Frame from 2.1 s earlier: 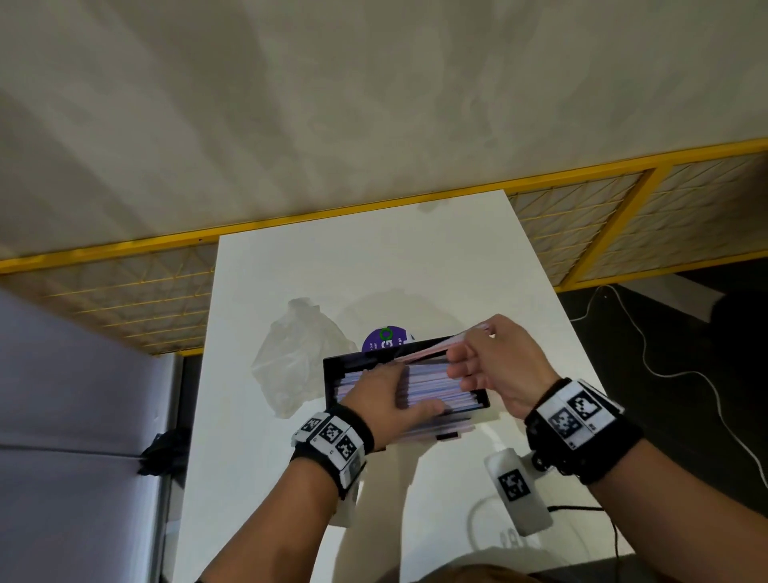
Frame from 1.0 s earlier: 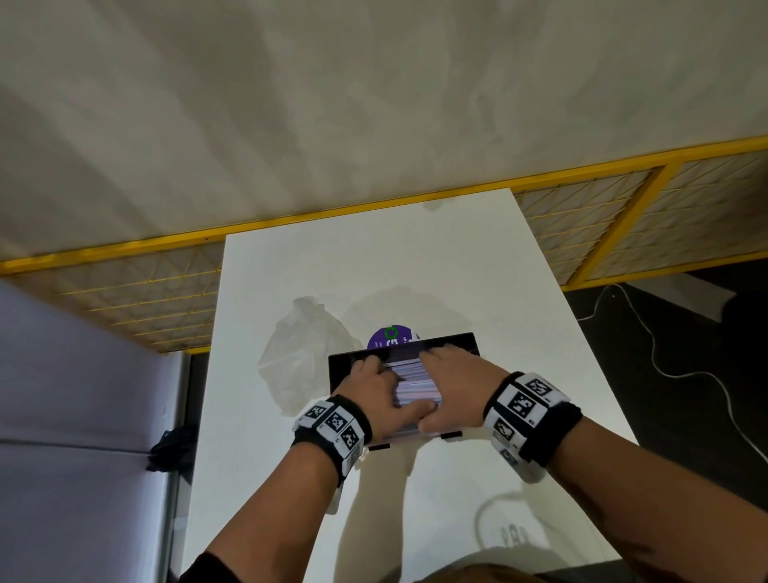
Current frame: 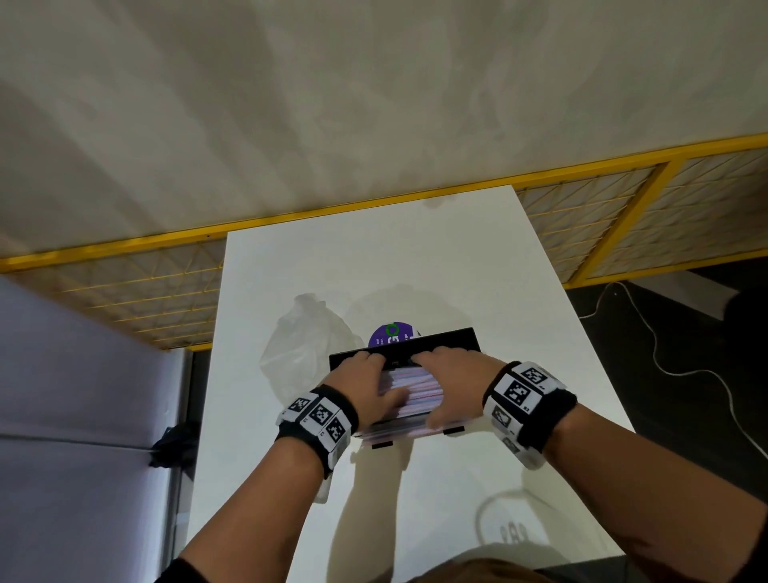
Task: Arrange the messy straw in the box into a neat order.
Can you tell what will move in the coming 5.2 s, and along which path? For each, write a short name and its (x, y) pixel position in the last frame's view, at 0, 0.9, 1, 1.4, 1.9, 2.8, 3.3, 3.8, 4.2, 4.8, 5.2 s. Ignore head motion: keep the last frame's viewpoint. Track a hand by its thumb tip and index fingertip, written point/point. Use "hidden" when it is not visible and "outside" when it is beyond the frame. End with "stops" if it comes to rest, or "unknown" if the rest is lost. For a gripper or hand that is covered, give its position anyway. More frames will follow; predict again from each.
bunch of striped straws: hidden hidden hidden (405, 435) (414, 446) (421, 442) (427, 445) (432, 467) (405, 478) (369, 332) (389, 357)
left hand: (406, 390)/(387, 367) (354, 384)/(354, 377) (318, 388)/(320, 382) (402, 458)/(402, 460) (424, 432)/(419, 438) (430, 429)/(429, 426) (429, 432)/(433, 428) (436, 451)/(433, 447) (395, 448)/(401, 459) (376, 326)/(388, 323) (352, 371)/(349, 368)
right hand: (426, 421)/(416, 366) (440, 402)/(437, 372) (444, 396)/(441, 376) (449, 406)/(448, 402) (447, 416)/(448, 410) (451, 413)/(449, 409) (452, 409)/(453, 411) (451, 407)/(450, 408) (451, 409)/(450, 407) (416, 373)/(412, 380) (442, 362)/(428, 358)

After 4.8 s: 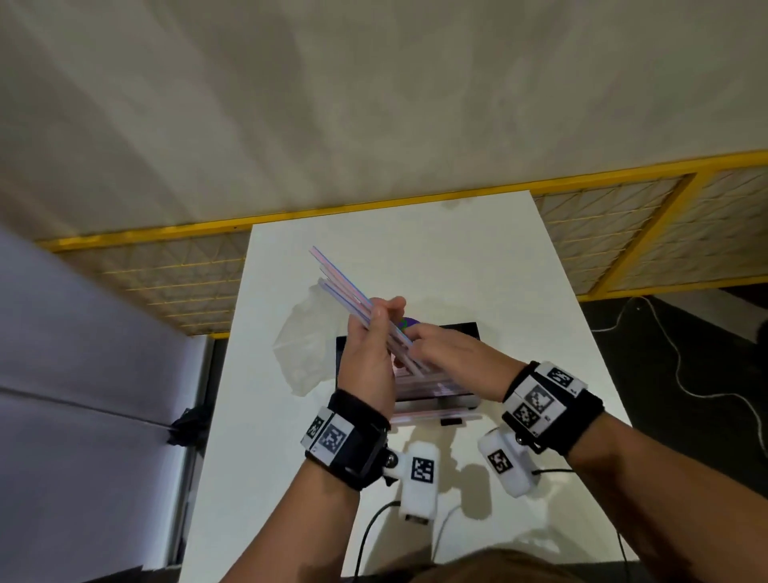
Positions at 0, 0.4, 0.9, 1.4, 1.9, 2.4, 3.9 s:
bunch of striped straws: (370, 315) (390, 344) (393, 379) hidden hidden hidden hidden
small bunch of striped straws: hidden hidden (408, 419) (408, 419) (405, 418) (419, 433) hidden
left hand: (378, 310)/(388, 308) (353, 352)/(351, 350) (383, 445)/(380, 455) (416, 423)/(413, 434) (421, 419)/(410, 434) (422, 430)/(434, 430) (409, 376)/(406, 359)
right hand: (411, 355)/(408, 363) (441, 353)/(429, 349) (428, 370)/(431, 371) (433, 383)/(423, 365) (444, 385)/(434, 367) (443, 385)/(436, 372) (415, 370)/(425, 337)

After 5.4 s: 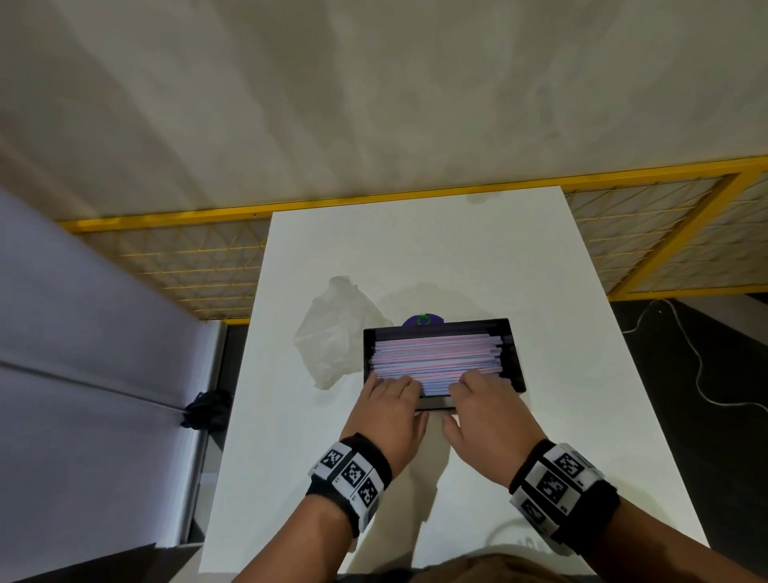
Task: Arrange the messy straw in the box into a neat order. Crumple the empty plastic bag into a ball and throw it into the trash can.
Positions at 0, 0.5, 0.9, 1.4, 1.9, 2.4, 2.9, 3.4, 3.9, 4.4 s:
clear plastic bag: (336, 332) (336, 332) (336, 332) (331, 359) (407, 337) (457, 357) (488, 369) (616, 373) (733, 469) (694, 443)
left hand: (425, 408)/(424, 380) (430, 415)/(419, 358) (343, 330)/(347, 311) (319, 403)/(324, 396) (374, 386)/(400, 378) (455, 376)/(463, 299) (485, 321)/(495, 322) (605, 367)/(595, 377) (610, 473)/(610, 409) (563, 487)/(591, 413)
right hand: (443, 410)/(453, 402) (442, 414)/(443, 393) (439, 419)/(435, 406) (426, 450)/(419, 438) (418, 357)/(411, 321) (471, 352)/(469, 359) (443, 407)/(471, 298) (586, 386)/(585, 339) (726, 475)/(733, 469) (688, 452)/(701, 446)

